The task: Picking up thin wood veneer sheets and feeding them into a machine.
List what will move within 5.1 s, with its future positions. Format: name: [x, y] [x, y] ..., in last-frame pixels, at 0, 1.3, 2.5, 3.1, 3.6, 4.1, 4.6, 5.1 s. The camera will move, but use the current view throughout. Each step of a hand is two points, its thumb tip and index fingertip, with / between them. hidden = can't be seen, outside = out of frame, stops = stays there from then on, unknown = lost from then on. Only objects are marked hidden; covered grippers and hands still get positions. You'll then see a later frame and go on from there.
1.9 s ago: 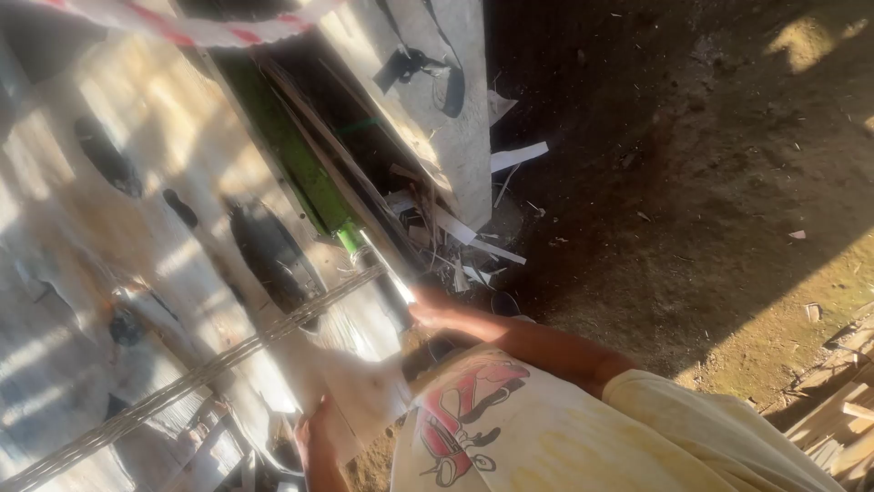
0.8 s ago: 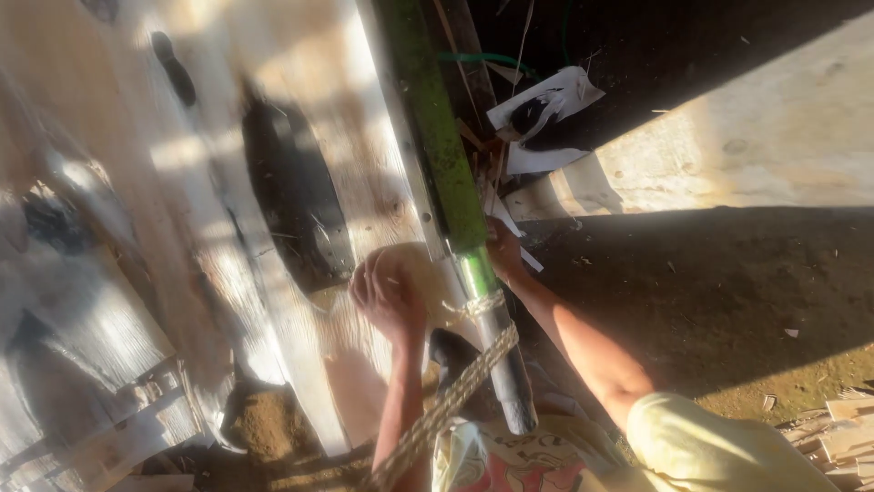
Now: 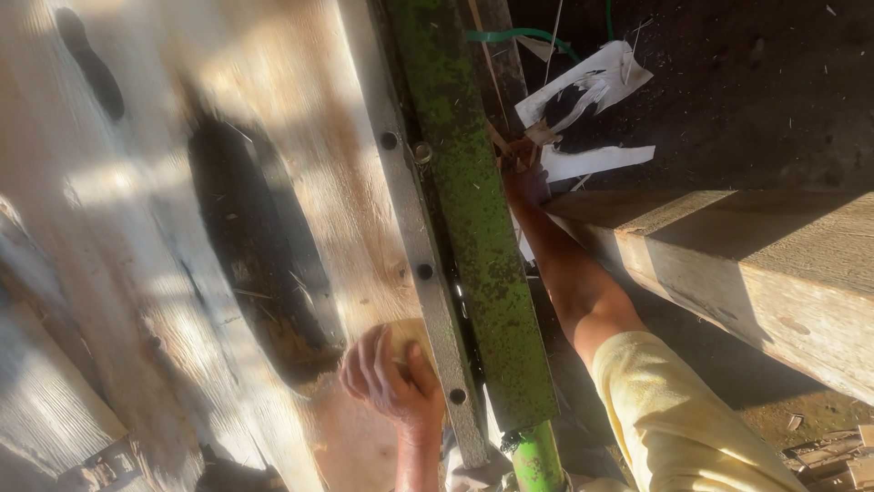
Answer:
large veneer sheet with oval hole: [321, 191] [336, 246] hidden hidden hidden hidden hidden hidden
long narrow veneer strip: hidden hidden [250, 306] [298, 350] [298, 350] [306, 353] [253, 462] [404, 350]
ragged veneer offcut: hidden hidden [254, 249] [332, 279] [348, 262] [332, 255] [129, 362] outside
left hand: [412, 345]/[388, 330] [414, 341]/[394, 325] outside/[282, 426] [404, 451]/[421, 437] [416, 423]/[401, 414] [396, 411]/[403, 401] [275, 460]/[282, 439] [308, 442]/[270, 436]
right hand: [503, 155]/[539, 155] [520, 162]/[533, 151] outside [602, 389]/[590, 375] outside/[500, 484] [447, 434]/[449, 412] [488, 487]/[494, 467] [519, 441]/[528, 427]

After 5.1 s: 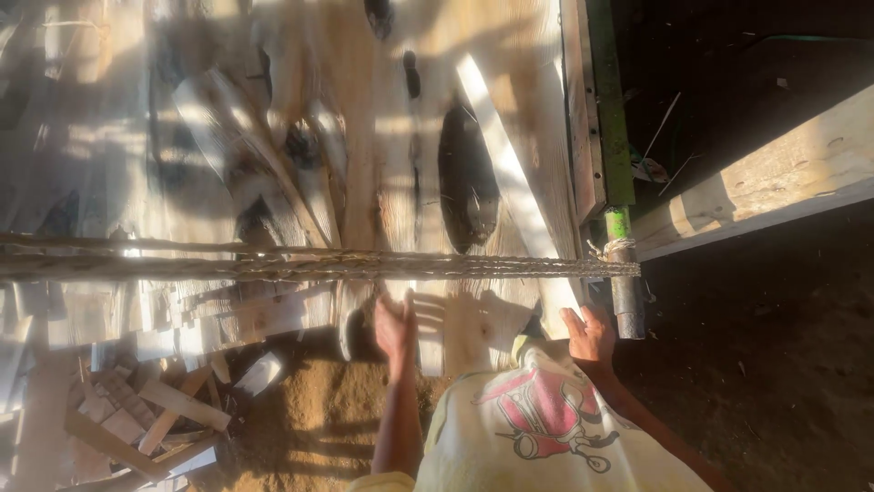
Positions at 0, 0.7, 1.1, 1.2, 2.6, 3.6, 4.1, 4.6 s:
large veneer sheet with oval hole: [516, 171] [469, 167] [442, 140] [450, 135] [465, 130] stops
green cutter blade lever: [605, 116] [605, 116] [605, 116] [605, 116] [633, 100] [615, 120] [604, 142] [608, 121]
long narrow veneer strip: [516, 189] [488, 167] [493, 136] [506, 134] [560, 120] [569, 121] [571, 134] [554, 113]
left hand: [407, 286]/[373, 291] [404, 282]/[402, 279] [387, 271]/[383, 270] [407, 267]/[399, 262] [560, 206]/[545, 170] [567, 189]/[556, 158] [564, 187]/[560, 178] [551, 208]/[541, 187]
right hand: [560, 310]/[567, 314] [535, 276]/[541, 281] [532, 259]/[532, 254] [549, 269]/[548, 263] [621, 296]/[643, 254] [615, 294]/[640, 259] [601, 309]/[626, 282] [612, 306]/[637, 279]

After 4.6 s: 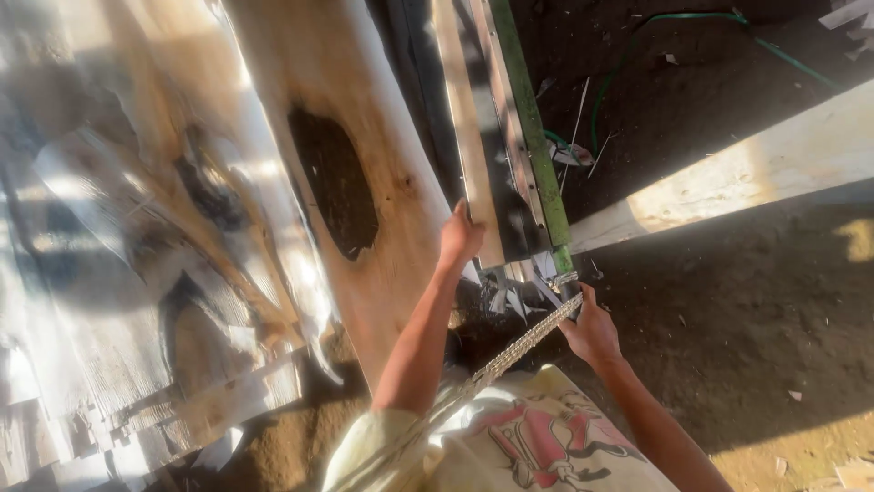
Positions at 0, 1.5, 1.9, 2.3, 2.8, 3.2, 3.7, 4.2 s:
large veneer sheet with oval hole: [376, 164] [376, 164] [376, 164] [376, 164] [396, 173] [383, 167] [402, 146] [360, 179]
green cutter blade lever: [526, 150] hidden [482, 173] stops
long narrow veneer strip: [467, 137] [206, 466] outside outside hidden hidden hidden hidden
left hand: [482, 231]/[469, 207] [152, 451]/[132, 440] outside outside [340, 419]/[336, 383] [356, 392]/[334, 360] [283, 376]/[246, 363] [255, 369]/[238, 358]
right hand: [561, 324]/[580, 289] [449, 369]/[441, 350] [380, 400]/[379, 385] outside [442, 316]/[469, 300] [429, 313]/[434, 307] [457, 306]/[481, 284] [265, 346]/[264, 311]

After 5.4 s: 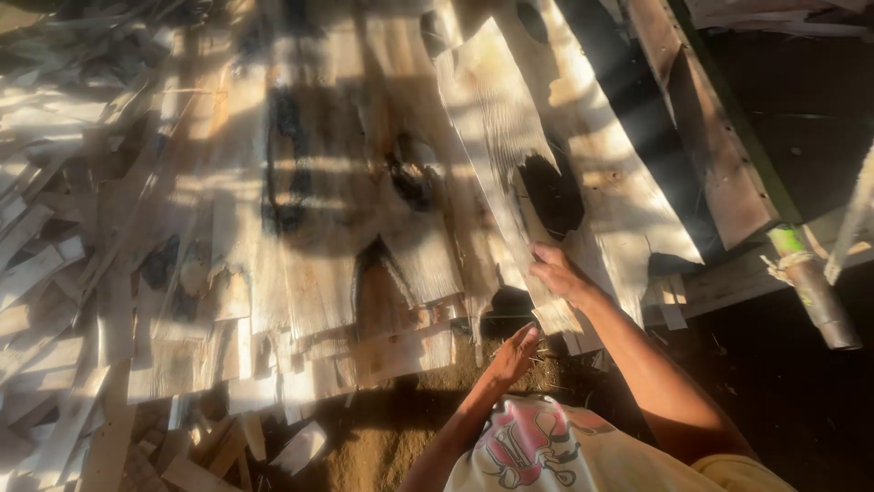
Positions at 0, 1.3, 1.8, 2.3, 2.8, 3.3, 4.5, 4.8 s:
green cutter blade lever: [724, 130] [724, 130] [773, 176] [793, 172] [721, 201] [745, 182] [763, 170] [759, 174]
ragged veneer offcut: [498, 144] [672, 210] [685, 188] [679, 187] [672, 181] [662, 182] [652, 160] [646, 188]
left hand: [539, 337]/[537, 327] [653, 313]/[636, 293] [656, 293]/[641, 271] [659, 285]/[642, 264] [653, 284]/[636, 264] [675, 234]/[657, 214] [632, 185]/[630, 183] [625, 219]/[615, 191]
right hand: [530, 269]/[531, 256] [645, 345]/[645, 339] [865, 337]/[816, 319] [851, 344]/[856, 309] [741, 366]/[753, 343] [782, 349]/[790, 326] [803, 340]/[807, 319] [798, 337]/[804, 311]

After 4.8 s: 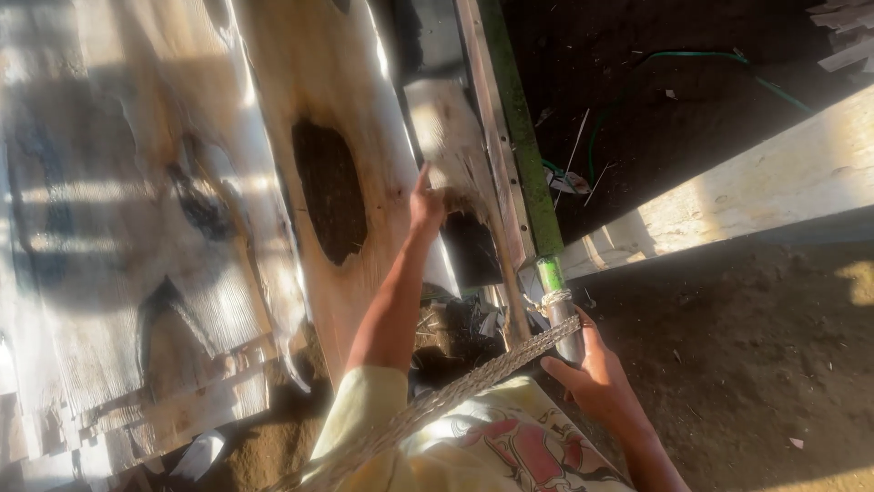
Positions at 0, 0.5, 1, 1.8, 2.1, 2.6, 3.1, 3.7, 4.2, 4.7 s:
green cutter blade lever: [519, 157] [520, 168] [513, 169] [516, 177] [526, 178] [518, 178] [521, 180] [534, 169] [513, 177] [514, 172]
ragged veneer offcut: [453, 157] [468, 155] [469, 148] [469, 147] [472, 146] [455, 150] [400, 201] [444, 206] [434, 203] [432, 184]
left hand: [438, 196]/[424, 164] [470, 198]/[456, 170] [472, 191]/[464, 175] [472, 194]/[467, 177] [472, 188]/[468, 180] [470, 194]/[461, 187] [416, 199]/[413, 199] [466, 206]/[459, 211] [460, 206]/[454, 207] [462, 200]/[459, 203]
right hand: [543, 358]/[566, 312] [544, 353]/[561, 319] [538, 345]/[547, 314] [541, 353]/[555, 319] [549, 358]/[565, 324] [541, 356]/[552, 330] [546, 360]/[561, 337] [570, 356]/[576, 332] [545, 351]/[555, 323] [532, 337]/[554, 315]

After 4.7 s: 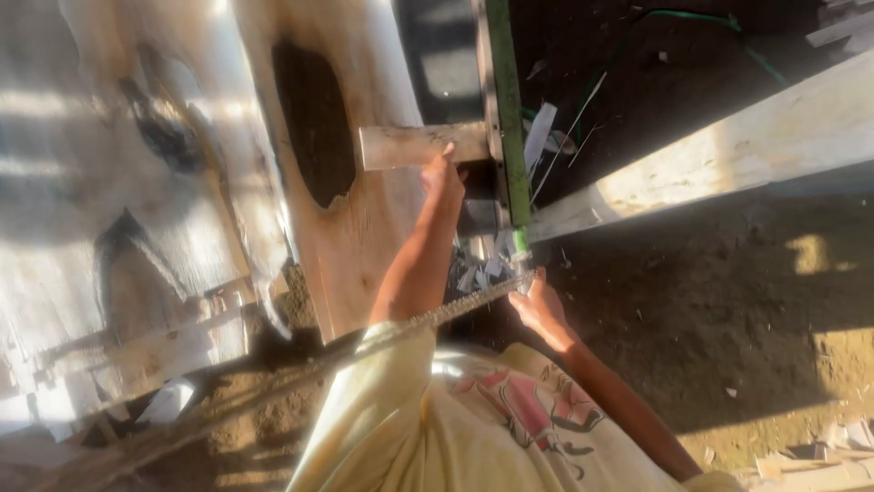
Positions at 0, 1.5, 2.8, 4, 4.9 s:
large veneer sheet with oval hole: [362, 112] [362, 112] [362, 112] [360, 133] [409, 123]
green cutter blade lever: [508, 130] [506, 97] stops
ragged veneer offcut: [423, 145] [220, 440] hidden hidden hidden
left hand: [453, 162]/[450, 167] [372, 414]/[378, 394] [394, 348]/[396, 330] [333, 337]/[319, 326] [353, 274]/[374, 271]
right hand: [517, 300]/[541, 280] [263, 427]/[255, 401] [463, 384]/[450, 361] [445, 253]/[459, 241] [450, 269]/[456, 266]

